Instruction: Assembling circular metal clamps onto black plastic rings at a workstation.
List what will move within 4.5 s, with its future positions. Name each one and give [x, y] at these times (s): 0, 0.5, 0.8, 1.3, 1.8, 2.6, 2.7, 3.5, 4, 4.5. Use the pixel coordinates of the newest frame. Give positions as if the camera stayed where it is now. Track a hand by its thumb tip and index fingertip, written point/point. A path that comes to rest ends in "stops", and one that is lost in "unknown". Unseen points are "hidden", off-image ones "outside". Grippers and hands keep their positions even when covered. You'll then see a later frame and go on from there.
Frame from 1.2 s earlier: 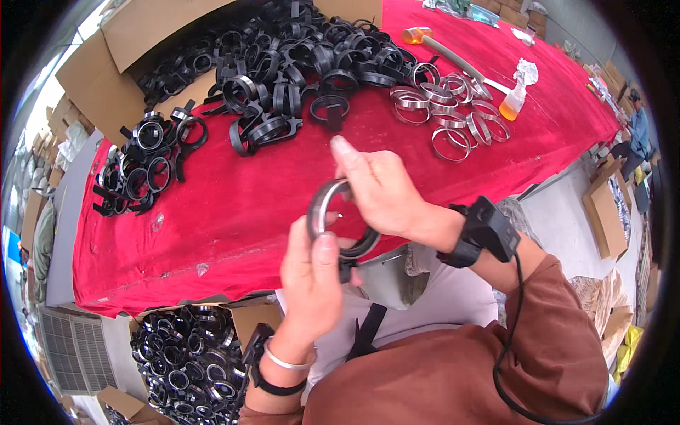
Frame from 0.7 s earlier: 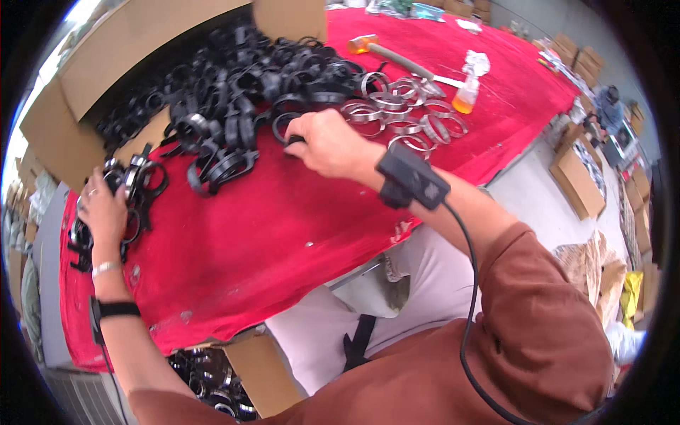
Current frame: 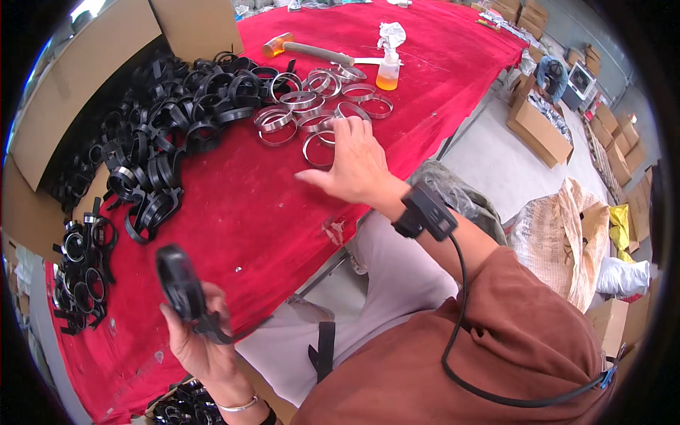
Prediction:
black plastic ring with tab: [181, 285] [260, 304] [268, 296] [245, 280] [217, 288] [63, 260] [66, 247] [79, 230] stops
silver metal ring: [322, 150] [296, 187] [308, 180] [263, 221] [223, 280] [61, 258] [65, 245] [79, 230] stops
black plastic ring with tab: hidden hidden hidden hidden hidden [161, 175] [177, 162] [164, 211] [209, 237] [248, 249]
silver metal ring: [353, 114] [353, 114] [353, 114] [353, 114] [353, 114] [353, 114] [353, 114] [353, 114] [341, 127] [343, 137]
left hand: [158, 311]/[167, 279] [225, 313]/[249, 299] [233, 307]/[261, 286] [219, 294]/[233, 264] [210, 285]/[216, 253] [63, 255]/[46, 249] [74, 240]/[60, 239] [171, 226]/[177, 225] [210, 264]/[217, 248] [259, 279]/[244, 246]
right hand: [308, 172]/[334, 132] [280, 165]/[305, 185] [305, 161]/[310, 162] [289, 236]/[246, 196] [258, 291]/[211, 253] [160, 197]/[163, 188] [176, 176]/[187, 171] [322, 140]/[340, 110] [351, 135]/[349, 92] [351, 167]/[349, 106]

